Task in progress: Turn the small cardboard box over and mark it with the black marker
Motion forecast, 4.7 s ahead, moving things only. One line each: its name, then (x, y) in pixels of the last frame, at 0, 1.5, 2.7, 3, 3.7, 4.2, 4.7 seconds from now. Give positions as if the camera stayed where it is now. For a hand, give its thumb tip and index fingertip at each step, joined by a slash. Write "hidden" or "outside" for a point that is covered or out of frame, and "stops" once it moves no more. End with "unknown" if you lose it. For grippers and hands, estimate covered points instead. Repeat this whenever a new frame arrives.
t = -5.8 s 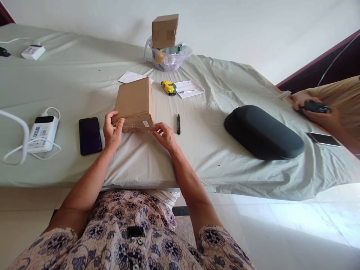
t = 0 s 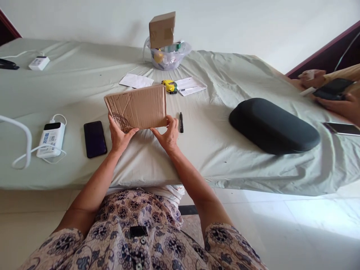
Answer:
long brown cardboard box: (137, 109) (147, 110) (145, 109) (144, 109) (144, 108) (137, 107) (144, 105)
left hand: (138, 129)/(109, 112) (137, 129)/(123, 113) (136, 129)/(120, 112) (134, 128)/(119, 112) (136, 126)/(118, 113) (130, 123)/(123, 113) (143, 133)/(139, 118)
right hand: (150, 128)/(164, 115) (166, 123)/(169, 122) (164, 122)/(167, 122) (163, 122)/(166, 121) (154, 127)/(166, 121) (150, 132)/(157, 126) (145, 135)/(145, 135)

